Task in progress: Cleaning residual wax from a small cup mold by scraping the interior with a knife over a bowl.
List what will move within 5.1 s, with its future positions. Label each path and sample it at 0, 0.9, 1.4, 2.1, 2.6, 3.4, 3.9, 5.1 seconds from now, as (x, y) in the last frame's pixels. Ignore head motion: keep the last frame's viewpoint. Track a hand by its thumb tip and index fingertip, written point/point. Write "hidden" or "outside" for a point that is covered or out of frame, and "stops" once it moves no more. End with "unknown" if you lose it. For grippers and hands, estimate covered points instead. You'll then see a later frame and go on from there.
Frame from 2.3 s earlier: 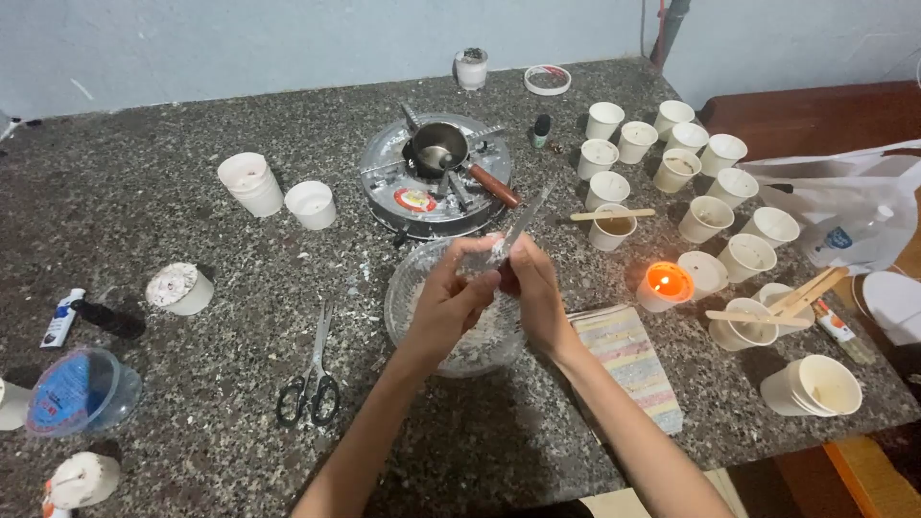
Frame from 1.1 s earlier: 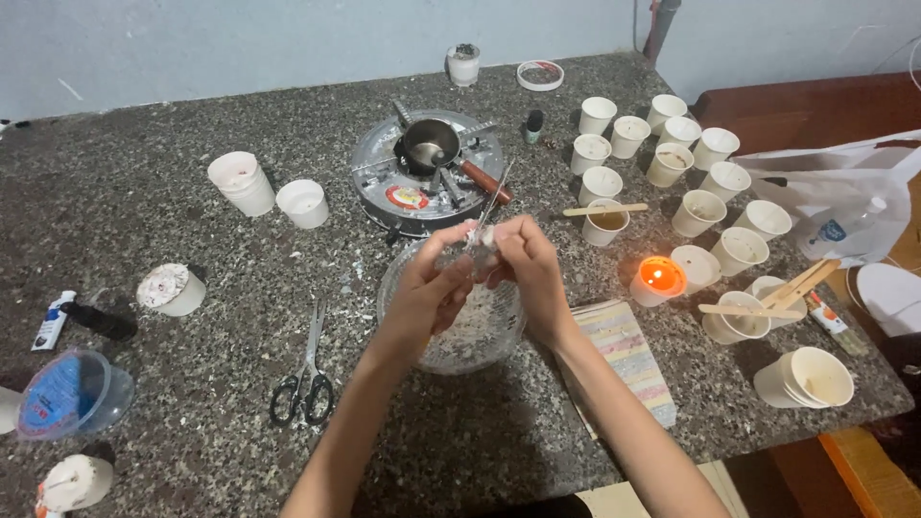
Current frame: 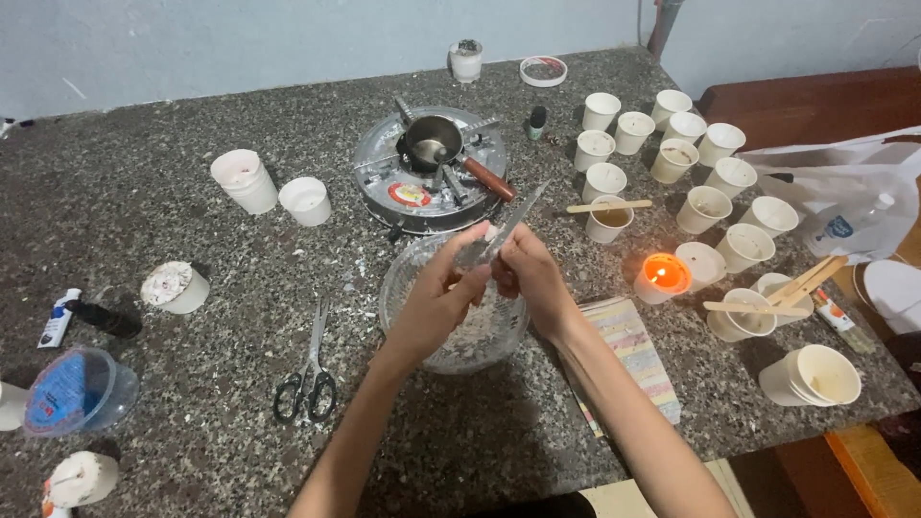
knife with yellow handle: (495, 245) (476, 241) (496, 239) (495, 235) (491, 231) (501, 233) (493, 231) (506, 242)
left hand: (485, 263)/(488, 226) (457, 250)/(484, 261) (482, 267)/(494, 229) (480, 263)/(496, 229) (479, 257)/(489, 236) (486, 263)/(493, 236) (479, 260)/(484, 243) (492, 269)/(502, 228)
right hand: (502, 240)/(497, 249) (496, 237)/(498, 250) (513, 227)/(507, 248) (509, 229)/(505, 244) (495, 232)/(494, 249) (509, 232)/(503, 247) (490, 246)/(491, 252) (526, 230)/(513, 245)

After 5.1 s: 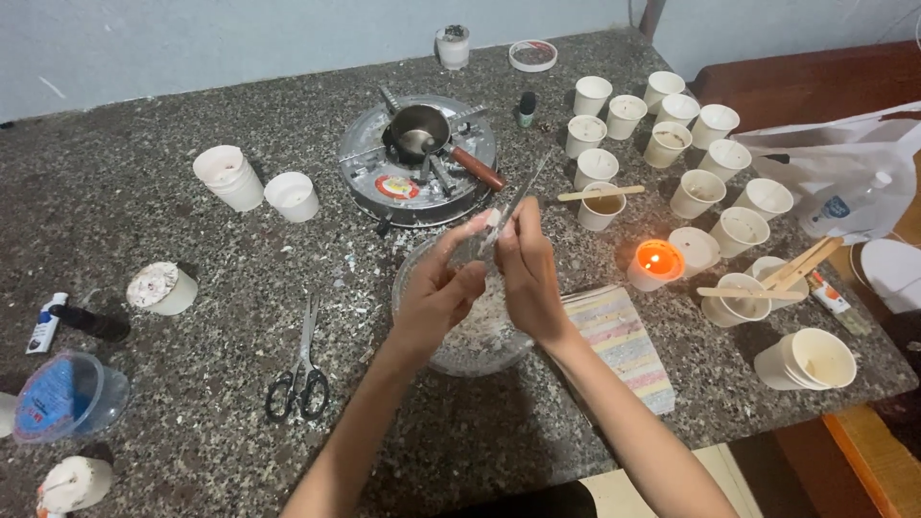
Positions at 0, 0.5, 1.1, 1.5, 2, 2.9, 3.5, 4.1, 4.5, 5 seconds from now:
small white wax piece: (494, 219) (484, 229) (493, 221) (486, 227) (474, 237) (475, 233) (478, 232) (503, 219) stops
left hand: (479, 262)/(489, 220) (474, 258)/(483, 237) (478, 259)/(486, 231) (481, 262)/(483, 239) (465, 250)/(461, 248) (470, 251)/(471, 239) (472, 255)/(479, 234) (479, 262)/(496, 213) (476, 261)/(494, 214) (476, 262)/(498, 225)
right hand: (514, 220)/(501, 237) (496, 227)/(487, 241) (505, 222)/(497, 236) (507, 226)/(491, 244) (484, 247)/(477, 256) (491, 232)/(474, 255) (490, 233)/(481, 255) (515, 215)/(499, 234) (508, 214)/(497, 242) (502, 218)/(500, 243)

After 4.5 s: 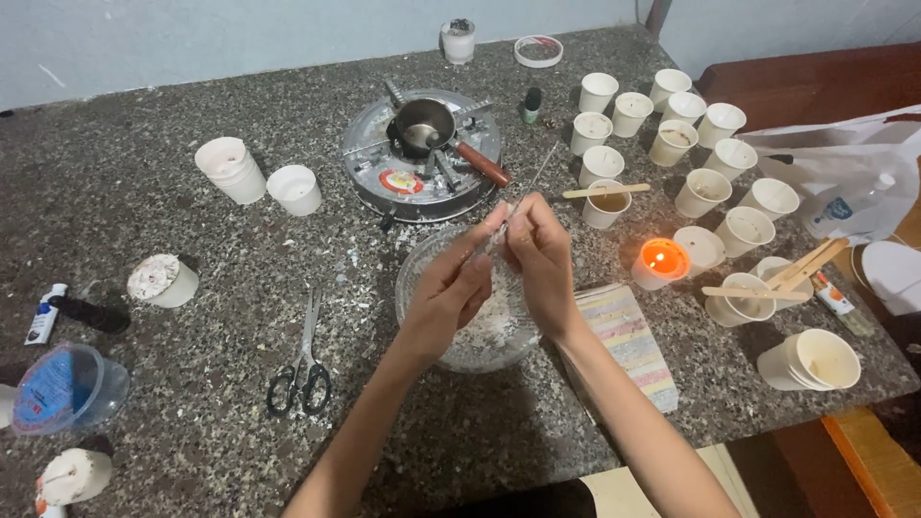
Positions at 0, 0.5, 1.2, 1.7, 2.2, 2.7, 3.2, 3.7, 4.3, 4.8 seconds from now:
knife with yellow handle: (499, 230) (500, 234) (494, 225) (492, 223) (476, 225) (475, 223) (474, 224) (472, 221) (475, 219) (499, 233)
small white wax piece: (508, 211) (507, 217) (497, 228) (496, 228) (492, 217) (495, 213) (496, 211) (478, 224) (477, 223) (499, 216)
left hand: (483, 256)/(500, 208) (482, 257)/(505, 220) (477, 250)/(496, 234) (474, 250)/(491, 237) (457, 237)/(487, 223) (459, 239)/(491, 220) (458, 233)/(490, 217) (456, 231)/(486, 215) (457, 232)/(478, 203) (479, 250)/(494, 210)
right hand: (515, 209)/(503, 237) (509, 214)/(506, 238) (497, 218)/(495, 241) (495, 230)/(498, 248) (502, 214)/(490, 238) (504, 212)/(493, 212) (500, 210)/(499, 208) (481, 224)/(482, 220) (482, 224)/(484, 218) (512, 215)/(501, 219)

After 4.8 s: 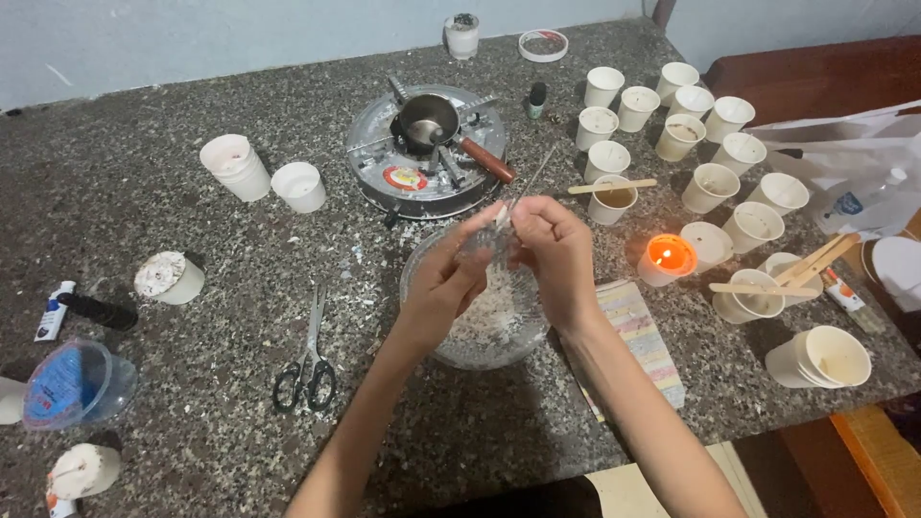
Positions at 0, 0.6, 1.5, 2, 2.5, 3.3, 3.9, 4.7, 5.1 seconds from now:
small white wax piece: (502, 213) (498, 210) (500, 216) (502, 224) (509, 231) (494, 234) (501, 231) (497, 219) (504, 216)
left hand: (483, 247)/(498, 207) (484, 249)/(488, 207) (490, 252)/(494, 217) (494, 256)/(499, 209) (508, 264)/(504, 228) (495, 255)/(489, 250) (484, 254)/(479, 239) (487, 251)/(490, 212) (490, 255)/(491, 210)
right hand: (516, 212)/(505, 216) (508, 212)/(496, 216) (513, 219)/(485, 242) (514, 217)/(499, 251) (524, 238)/(493, 252) (509, 249)/(502, 285) (509, 221)/(508, 249) (510, 223)/(501, 231) (509, 226)/(506, 243)

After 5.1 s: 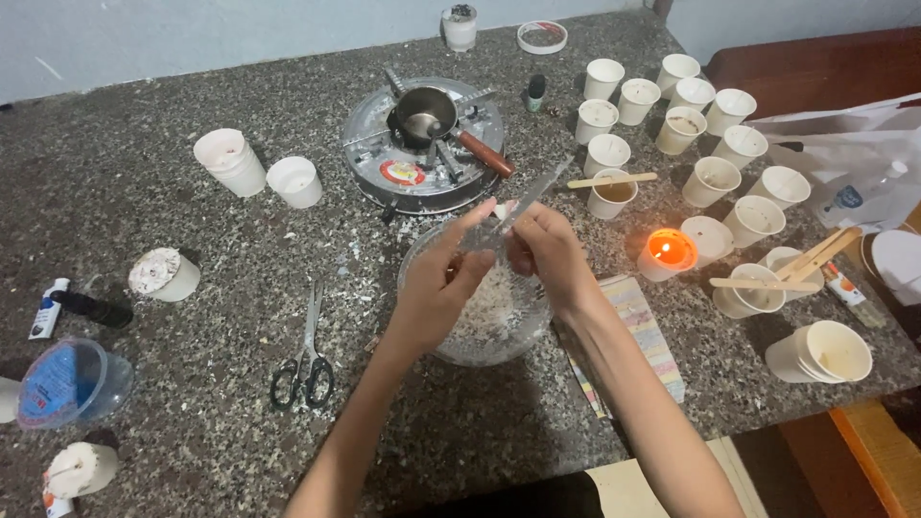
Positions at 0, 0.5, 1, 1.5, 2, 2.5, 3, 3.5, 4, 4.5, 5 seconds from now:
small white wax piece: (502, 211) (501, 211) (491, 219) (491, 218) (500, 217) (501, 217) (504, 218) (505, 219) (499, 222) (491, 223) (480, 232)
left hand: (488, 251)/(489, 205) (489, 249)/(491, 205) (491, 249)/(490, 218) (489, 246)/(492, 217) (494, 253)/(493, 213) (493, 252)/(491, 211) (499, 253)/(495, 210) (501, 254)/(497, 209) (498, 255)/(494, 219) (488, 249)/(486, 230) (479, 239)/(482, 229)
right hand: (508, 222)/(504, 238) (501, 221)/(490, 231) (500, 232)/(483, 233) (498, 228)/(485, 241) (501, 222)/(485, 233) (504, 223)/(489, 231) (510, 215)/(488, 239) (514, 218)/(489, 240) (512, 224)/(477, 234) (506, 238)/(475, 224) (494, 219)/(482, 250)

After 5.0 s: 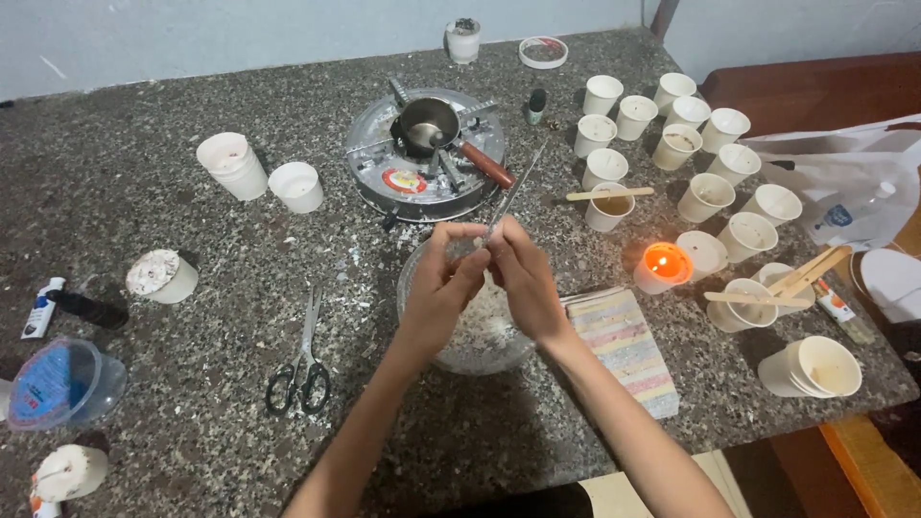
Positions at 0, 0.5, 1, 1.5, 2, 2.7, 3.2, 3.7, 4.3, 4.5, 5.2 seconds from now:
knife with yellow handle: (491, 230) (485, 233) (463, 225) (456, 248) (438, 261) (454, 216) (488, 266) (496, 273) (498, 258) (494, 250) (479, 234)
round white wax block: hidden hidden hidden (446, 291) (449, 292) (465, 276) (500, 232) (498, 239) (495, 245) (490, 248) (489, 259)
left hand: (482, 249)/(485, 239) (477, 246)/(477, 243) (462, 252)/(468, 244) (468, 269)/(448, 208) (442, 289)/(426, 239) (446, 240)/(442, 196) (486, 290)/(482, 224) (499, 293)/(490, 220) (491, 279)/(484, 225) (483, 275)/(487, 229) (472, 257)/(485, 235)
right hand: (496, 229)/(483, 259) (478, 256)/(483, 256) (476, 252)/(495, 262) (438, 315)/(450, 278) (450, 302)/(466, 286) (462, 313)/(452, 243) (515, 256)/(491, 204) (527, 214)/(479, 239) (504, 222)/(474, 241) (503, 236)/(468, 252) (493, 242)/(473, 250)

